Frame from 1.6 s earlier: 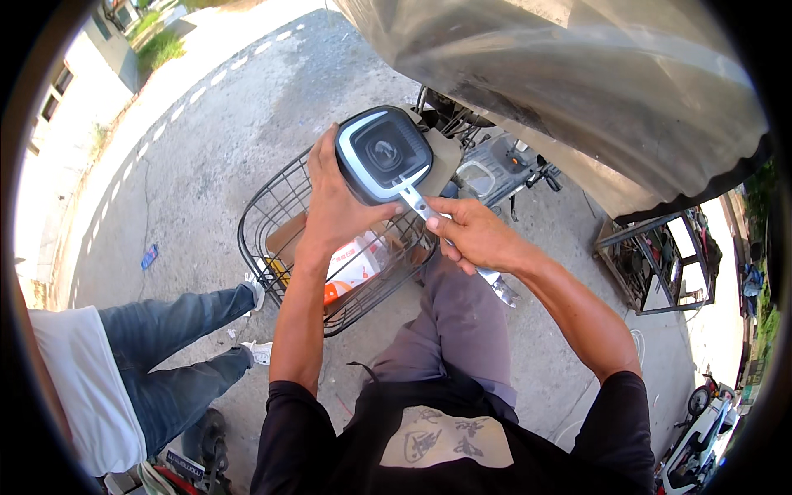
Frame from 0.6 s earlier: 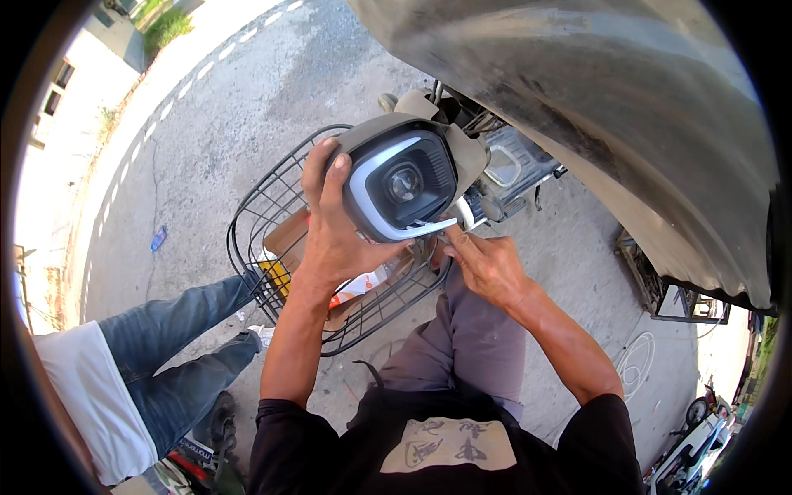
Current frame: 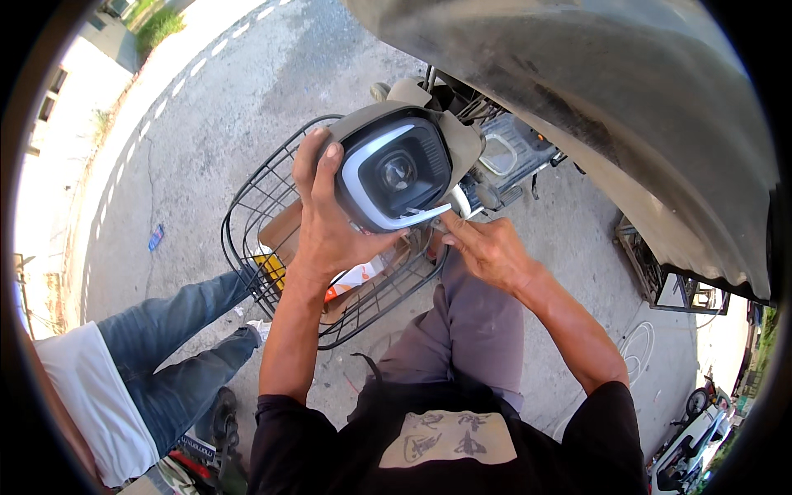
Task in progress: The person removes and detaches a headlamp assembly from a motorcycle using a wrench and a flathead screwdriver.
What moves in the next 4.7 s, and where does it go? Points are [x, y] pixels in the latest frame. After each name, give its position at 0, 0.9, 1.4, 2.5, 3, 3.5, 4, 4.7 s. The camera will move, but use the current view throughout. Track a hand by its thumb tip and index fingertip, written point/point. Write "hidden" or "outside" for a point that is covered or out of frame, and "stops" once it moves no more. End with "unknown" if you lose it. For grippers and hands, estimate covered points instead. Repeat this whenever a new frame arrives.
forked metal pry tool: [439, 226] [469, 269] [483, 274] [444, 236] [496, 259] [441, 229] [463, 206] [441, 206]
clear headlamp cover with white trim: [396, 172] [370, 142] [368, 137] [396, 147] [395, 146] [392, 147] [400, 142] [396, 154]
left hand: [402, 224]/[338, 143] [389, 208]/[308, 117] [392, 206]/[311, 118] [419, 181]/[389, 181] [415, 178]/[376, 191] [417, 177]/[374, 192] [426, 174]/[384, 186] [416, 231]/[348, 119]
right hand: [448, 241]/[440, 204] [432, 233]/[408, 241] [430, 228]/[410, 239] [447, 249]/[437, 221] [497, 271]/[468, 258] [482, 282]/[461, 230] [495, 239]/[455, 200] [475, 224]/[455, 191]

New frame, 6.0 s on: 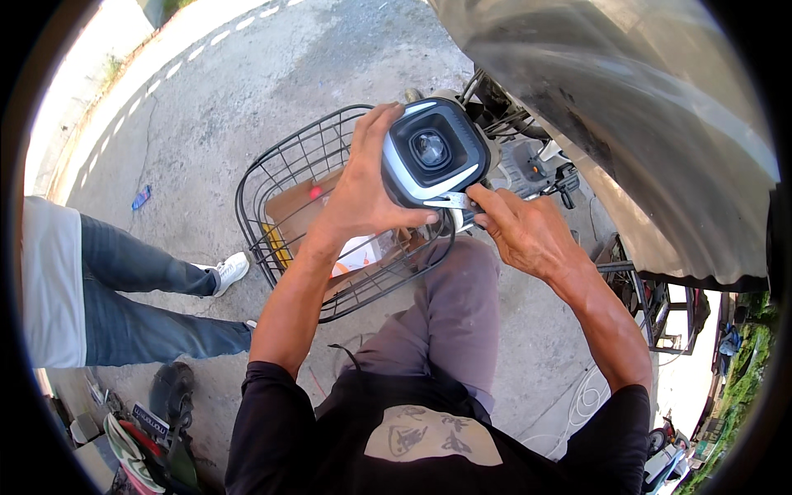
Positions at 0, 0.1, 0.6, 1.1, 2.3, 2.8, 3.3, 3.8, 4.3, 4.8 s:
forked metal pry tool: [458, 202] [458, 202] [457, 204] [457, 215] [448, 244] [442, 240] [453, 241] [454, 239] [445, 238] [453, 240]
clear headlamp cover with white trim: [431, 150] [431, 150] [432, 149] [434, 153] [434, 168] [427, 168] [437, 170] [436, 170] [427, 170] [435, 176]
left hand: [433, 222]/[399, 107] [435, 221]/[399, 109] [435, 214]/[396, 107] [437, 220]/[400, 111] [437, 239]/[409, 142] [429, 236]/[403, 140] [434, 237]/[423, 158] [437, 232]/[416, 174] [423, 231]/[409, 172] [431, 233]/[416, 183]
right hand: [478, 219]/[473, 191] [475, 220]/[472, 194] [471, 225]/[472, 205] [469, 239]/[475, 214] [456, 262]/[466, 230] [449, 263]/[460, 231] [457, 261]/[466, 230] [460, 259]/[470, 229] [452, 258]/[465, 228] [461, 259]/[469, 228]

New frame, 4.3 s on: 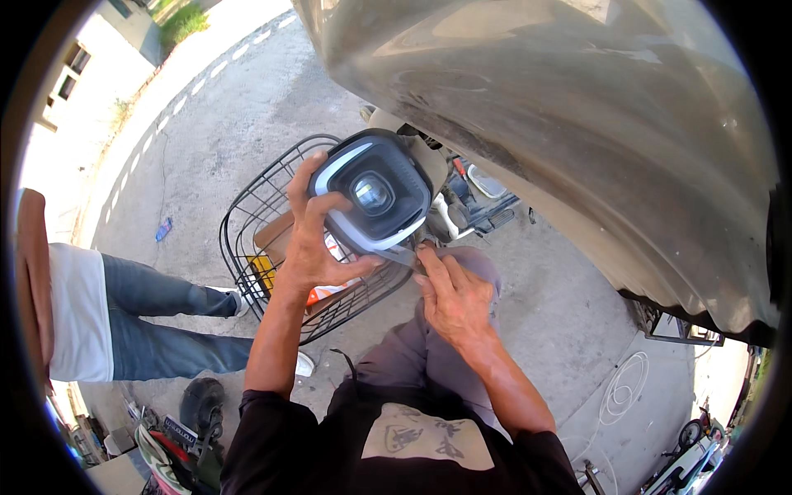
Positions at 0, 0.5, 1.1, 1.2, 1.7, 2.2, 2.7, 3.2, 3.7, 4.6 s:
forked metal pry tool: [405, 259] [417, 259] [426, 243] [425, 237] [415, 229] [428, 223] [408, 215] [422, 218] [423, 226] [417, 229]
clear headlamp cover with white trim: [371, 194] [380, 199] [374, 190] [375, 188] [371, 180] [376, 184] [365, 177] [374, 179] [375, 180] [367, 184]
left hand: [379, 255]/[348, 202] [387, 255]/[354, 212] [386, 251]/[350, 192] [384, 248]/[348, 192] [383, 242]/[340, 176] [391, 247]/[348, 182] [385, 240]/[335, 174] [391, 244]/[344, 173] [381, 240]/[350, 170] [359, 220]/[349, 188]
right hand: [417, 278]/[422, 247] [430, 277]/[429, 246] [440, 256]/[445, 244] [440, 250]/[450, 246] [434, 254]/[445, 248] [447, 233]/[452, 228] [438, 239]/[443, 232] [435, 232]/[452, 233] [435, 244]/[447, 249] [430, 244]/[432, 259]

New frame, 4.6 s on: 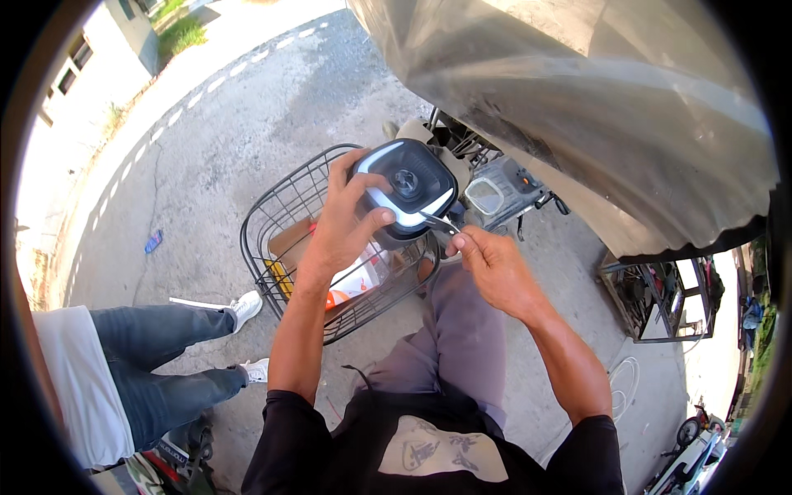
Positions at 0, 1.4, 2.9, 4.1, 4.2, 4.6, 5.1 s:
forked metal pry tool: [445, 226] [448, 248] [442, 244] [465, 244] [469, 240] [465, 243] [414, 235]
left hand: [398, 215]/[385, 189] [394, 241]/[372, 188] [404, 235]/[385, 187] [394, 215]/[394, 193] [394, 216]/[392, 195] [400, 221]/[392, 198] [379, 215]/[375, 166]
right hand: [459, 239]/[457, 255] [454, 261]/[456, 251] [460, 275]/[455, 238] [468, 269]/[475, 243] [467, 261]/[473, 240] [465, 275]/[479, 237] [426, 277]/[425, 234]

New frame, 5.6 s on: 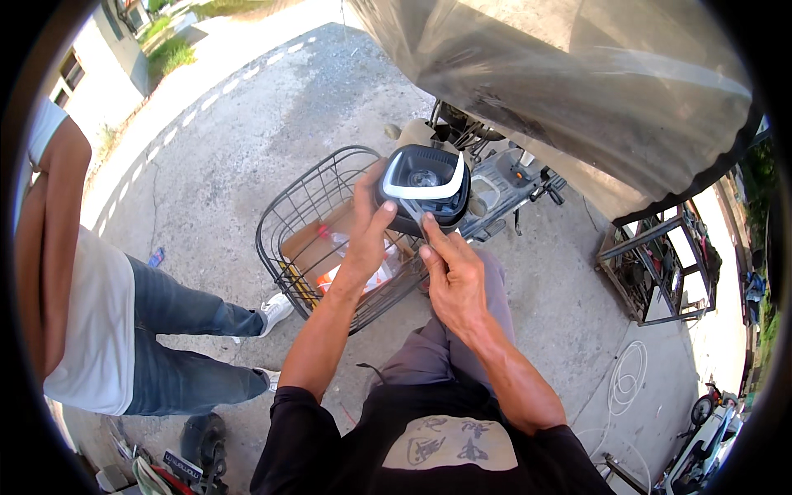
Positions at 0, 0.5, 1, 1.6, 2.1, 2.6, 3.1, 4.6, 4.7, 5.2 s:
forked metal pry tool: [417, 215] [414, 214] [410, 219] [485, 258] [475, 221] [476, 229] [453, 209] [455, 270] [452, 272] [509, 220]
clear headlamp cover with white trim: [423, 174] [422, 177] [423, 180] [428, 179] [418, 179] [421, 186] [390, 176] [432, 186] stops
left hand: [392, 204]/[384, 165] [390, 203]/[381, 165] [392, 208]/[383, 165] [429, 220]/[420, 193] [421, 213]/[414, 195] [426, 220]/[419, 201] [378, 199]/[381, 193] [439, 225]/[425, 196] [438, 225]/[423, 196] [445, 228]/[429, 210]
right hand: [423, 251]/[425, 218] [425, 246]/[423, 211] [418, 247]/[417, 214] [464, 263]/[473, 242] [447, 226]/[465, 204] [448, 241]/[468, 209] [418, 227]/[458, 194] [458, 262]/[446, 218] [455, 263]/[445, 221] [468, 212]/[480, 198]

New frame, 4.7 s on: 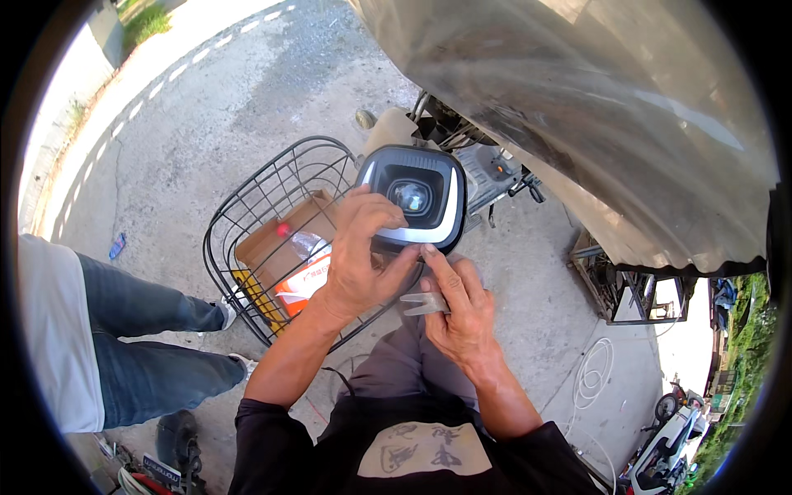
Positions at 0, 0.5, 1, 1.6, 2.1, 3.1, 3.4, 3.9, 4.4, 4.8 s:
forked metal pry tool: [431, 303] [502, 248] [485, 258] [465, 235] [464, 254] [478, 271] [485, 270] [487, 271] [490, 261] [495, 254]
clear headlamp cover with white trim: [411, 200] [414, 200] [411, 201] [379, 188] [383, 200] [405, 212] [413, 212] stops
left hand: [417, 246]/[401, 217] [424, 250]/[408, 234] [400, 246]/[387, 212] [365, 218]/[359, 207] [367, 232]/[356, 215] [382, 246]/[367, 227] [391, 250]/[373, 227] [394, 250]/[376, 225] [394, 253]/[376, 219] [404, 248]/[379, 216]
right hand: [433, 288]/[426, 246] [455, 235]/[468, 217] [450, 245]/[458, 224] [420, 242]/[449, 212] [418, 259]/[454, 216] [428, 271]/[467, 225] [438, 271]/[476, 226] [442, 277]/[480, 229] [449, 258]/[486, 217] [450, 253]/[484, 214]

